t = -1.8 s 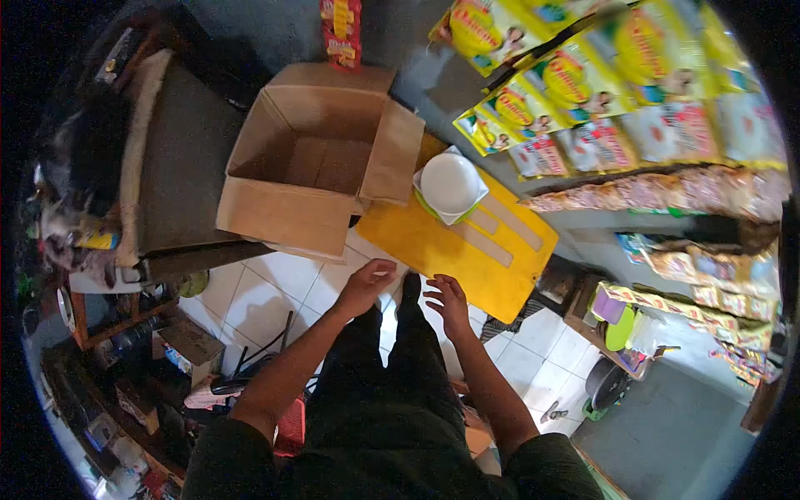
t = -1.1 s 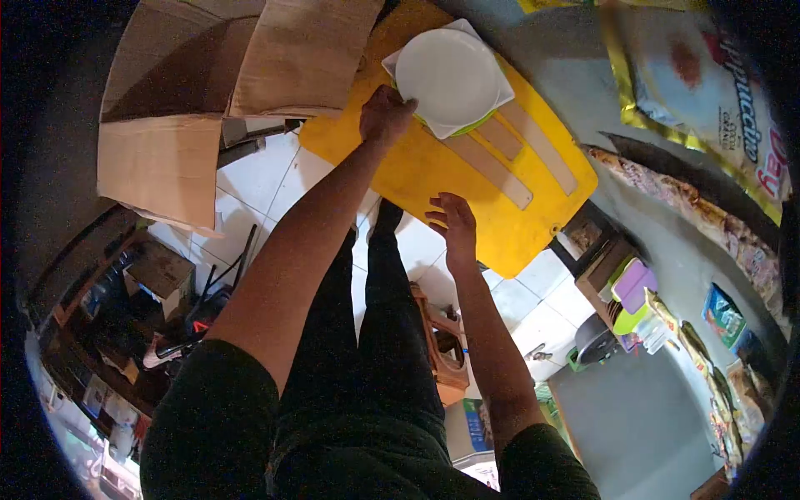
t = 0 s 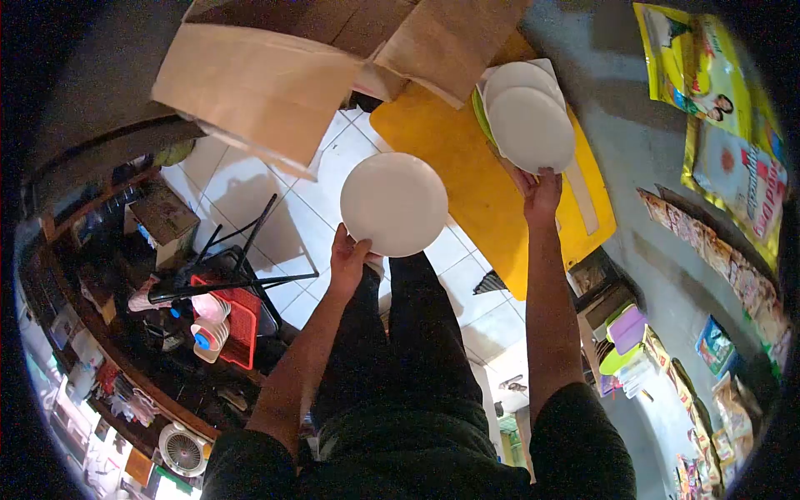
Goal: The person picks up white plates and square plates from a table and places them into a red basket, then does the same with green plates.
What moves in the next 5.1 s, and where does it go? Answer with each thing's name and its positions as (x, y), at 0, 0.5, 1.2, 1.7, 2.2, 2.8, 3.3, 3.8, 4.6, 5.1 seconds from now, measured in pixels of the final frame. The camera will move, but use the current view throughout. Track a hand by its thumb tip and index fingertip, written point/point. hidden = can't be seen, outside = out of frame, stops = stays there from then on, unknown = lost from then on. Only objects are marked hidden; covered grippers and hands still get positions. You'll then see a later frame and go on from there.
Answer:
round white plate: (394, 204) (251, 458) hidden hidden outside outside (170, 493) (180, 480) (210, 390) (218, 388)
round white plate: (531, 129) (507, 257) outside (241, 483) (166, 463) (160, 410) (154, 410) (165, 400) (211, 366) (231, 362)
left hand: (369, 239)/(360, 220) (257, 343)/(249, 317) (171, 487)/(155, 463) outside/(197, 484) (220, 499)/(213, 493) (209, 459)/(203, 456) (206, 451)/(193, 447) (215, 443)/(201, 435) (243, 374)/(234, 365) (248, 371)/(240, 362)
right hand: (545, 164)/(546, 155) (518, 306)/(546, 270) outside outside (174, 484)/(152, 458) (155, 421)/(146, 398) (143, 408)/(141, 397) (155, 400)/(153, 388) (212, 366)/(204, 361) (231, 358)/(225, 357)

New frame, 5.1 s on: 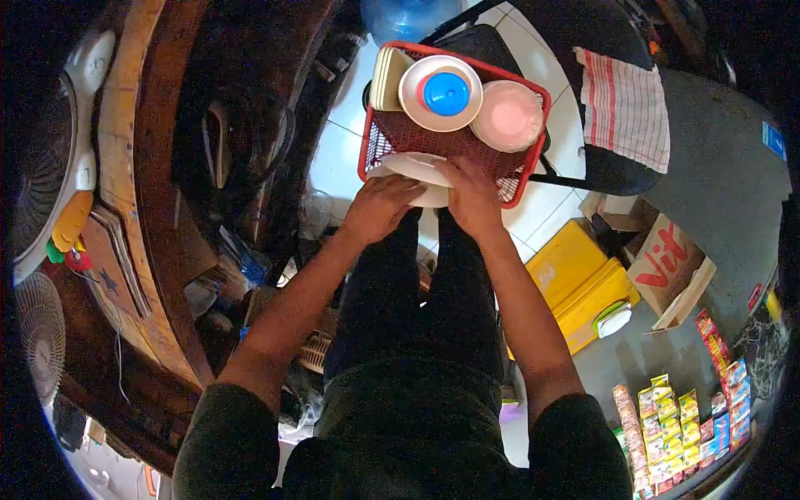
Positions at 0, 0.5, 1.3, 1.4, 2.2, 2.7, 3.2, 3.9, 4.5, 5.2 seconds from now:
round white plate: (421, 171) (412, 184) (413, 184) (414, 184) (411, 183) (412, 183) (414, 183) (416, 186) (424, 187) (436, 189)
left hand: (408, 207)/(423, 187) (396, 217)/(404, 183) (390, 204)/(405, 183) (390, 206)/(405, 184) (384, 200)/(407, 175) (388, 202)/(407, 176) (394, 203)/(410, 175) (388, 208)/(409, 180) (396, 208)/(412, 177) (406, 219)/(422, 173)
right hand: (453, 186)/(439, 162) (422, 202)/(422, 175) (433, 211)/(416, 185) (433, 210)/(416, 185) (444, 210)/(423, 180) (442, 207)/(425, 176) (435, 206)/(430, 172) (438, 212)/(430, 178) (436, 214)/(439, 175) (458, 220)/(479, 177)

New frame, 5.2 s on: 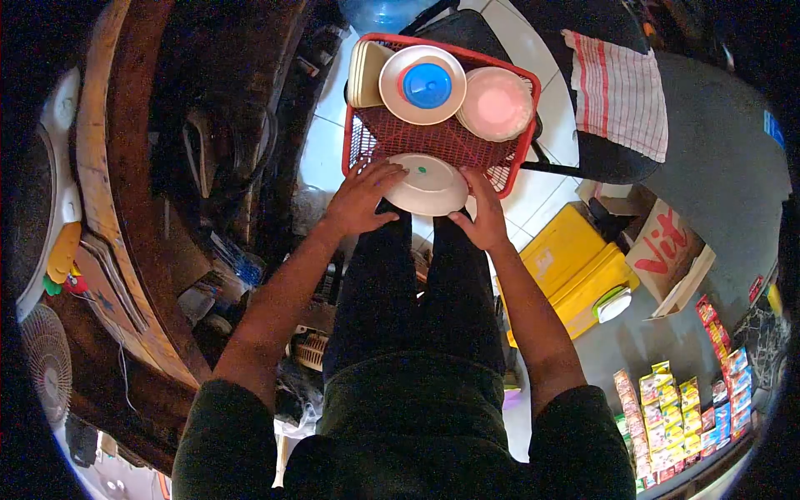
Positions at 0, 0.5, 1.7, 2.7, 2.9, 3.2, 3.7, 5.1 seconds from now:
round white plate: (422, 184) (440, 186) (463, 178) (461, 186) (462, 185) (462, 188) (469, 189) hidden
left hand: (394, 216)/(406, 169) (379, 174)/(352, 140) (441, 162)/(432, 159) (440, 179)/(424, 172) (441, 174)/(422, 172) (442, 174)/(424, 179) (439, 174)/(416, 162) (597, 389)/(606, 376)
right hand: (446, 215)/(467, 169) (453, 229)/(475, 179) (492, 212)/(494, 186) (492, 215)/(498, 187) (491, 216)/(493, 189) (490, 216)/(495, 188) (495, 222)/(513, 185) (600, 416)/(608, 403)

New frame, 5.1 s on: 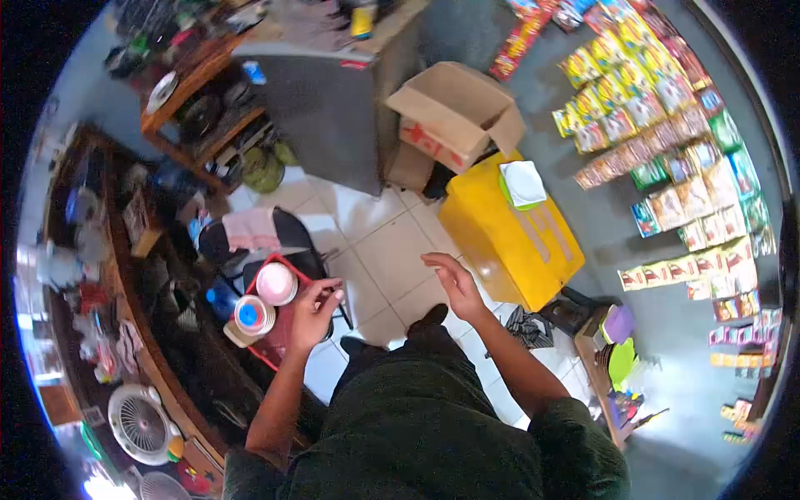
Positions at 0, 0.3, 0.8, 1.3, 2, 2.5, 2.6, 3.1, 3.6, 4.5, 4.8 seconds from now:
round white plate: (522, 182) (522, 182) (522, 182) (522, 182) (522, 185) (507, 197) (502, 203) (484, 215) (479, 211) (444, 226) (394, 264)
round white plate: hidden hidden hidden hidden hidden (522, 180) (522, 180) (528, 191) (529, 196) (506, 212) (456, 177)
left hand: (340, 294)/(338, 282) (466, 263)/(465, 253) (528, 236)/(526, 233) (494, 197)/(490, 198) (489, 218)/(484, 218) (497, 200)/(492, 206) (491, 206)/(485, 211) (470, 220)/(465, 226) (467, 218)/(461, 222) (438, 238)/(431, 242) (397, 282)/(394, 286)
right hand: (437, 271)/(428, 259) (540, 266)/(530, 260) (560, 263)/(546, 261) (524, 230)/(520, 239) (524, 201)/(523, 207) (531, 212)/(525, 216) (535, 203)/(529, 209) (532, 211)/(534, 211) (534, 212)/(538, 215) (525, 204)/(526, 198) (475, 164)/(472, 153)

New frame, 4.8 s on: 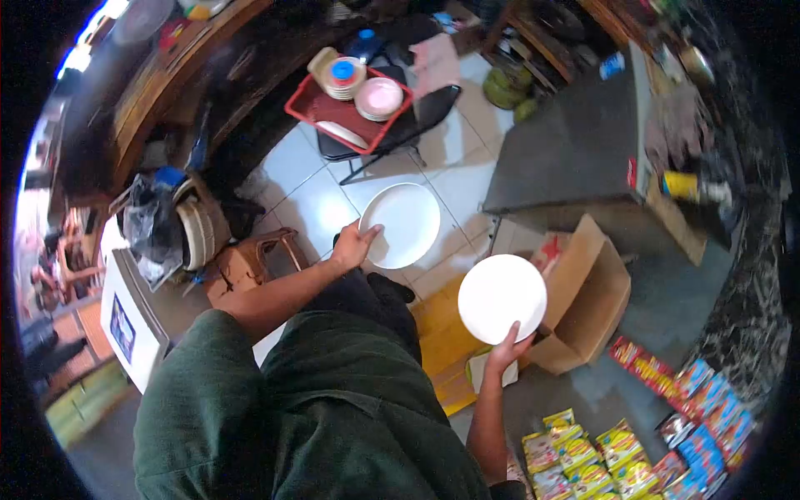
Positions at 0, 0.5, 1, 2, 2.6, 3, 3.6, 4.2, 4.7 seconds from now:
round white plate: (400, 225) (284, 205) (216, 175) (259, 122) (322, 85) (339, 105) (342, 117) (340, 128) (340, 117)
round white plate: (502, 299) (430, 176) (451, 134) (423, 88) (398, 101) (391, 106) (384, 110) (358, 108) (357, 108)
left hand: (379, 229)/(375, 226) (265, 218)/(270, 217) (198, 208)/(204, 205) (244, 152)/(244, 149) (303, 104)/(315, 89) (328, 118)/(347, 108) (337, 129)/(351, 120) (340, 144)/(348, 130) (334, 140)/(336, 125)
right hand: (517, 322)/(531, 318) (445, 188)/(463, 181) (483, 134)/(486, 130) (443, 80)/(454, 79) (415, 85)/(420, 90) (407, 101)/(406, 98) (398, 109)/(395, 99) (372, 107)/(367, 100) (370, 111)/(366, 99)

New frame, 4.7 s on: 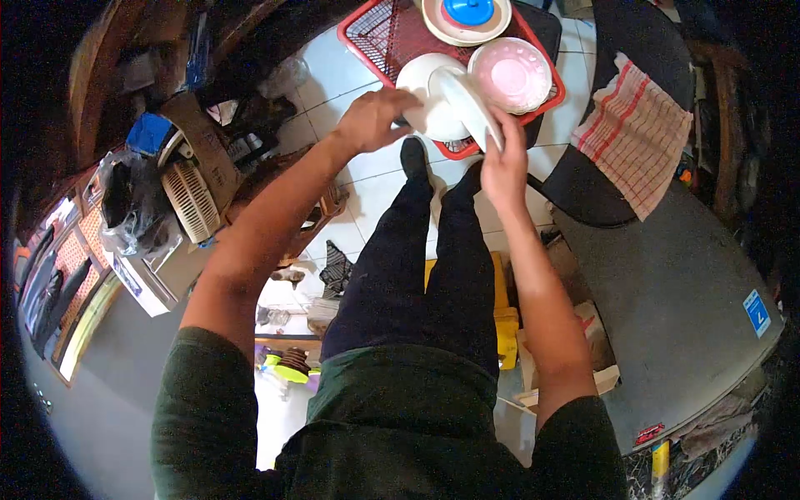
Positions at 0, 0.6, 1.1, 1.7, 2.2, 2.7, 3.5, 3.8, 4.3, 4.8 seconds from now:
round white plate: (469, 109) (475, 109) (469, 100) (440, 102) (421, 110) (418, 111) (424, 111) stops
left hand: (408, 132)/(419, 103) (430, 111)/(411, 113) (441, 116)/(427, 109) (438, 110)/(435, 109) (434, 112)/(415, 105) (429, 114)/(413, 107) (427, 112)/(420, 109) (424, 117)/(417, 112) (424, 112)/(410, 111) (412, 112)/(394, 113)
right hand: (490, 135)/(492, 106) (494, 124)/(498, 101) (484, 121)/(489, 97) (442, 119)/(450, 96) (429, 146)/(440, 110) (423, 148)/(434, 109) (428, 153)/(443, 118) (429, 154)/(441, 120) (429, 158)/(449, 123) (450, 151)/(470, 120)

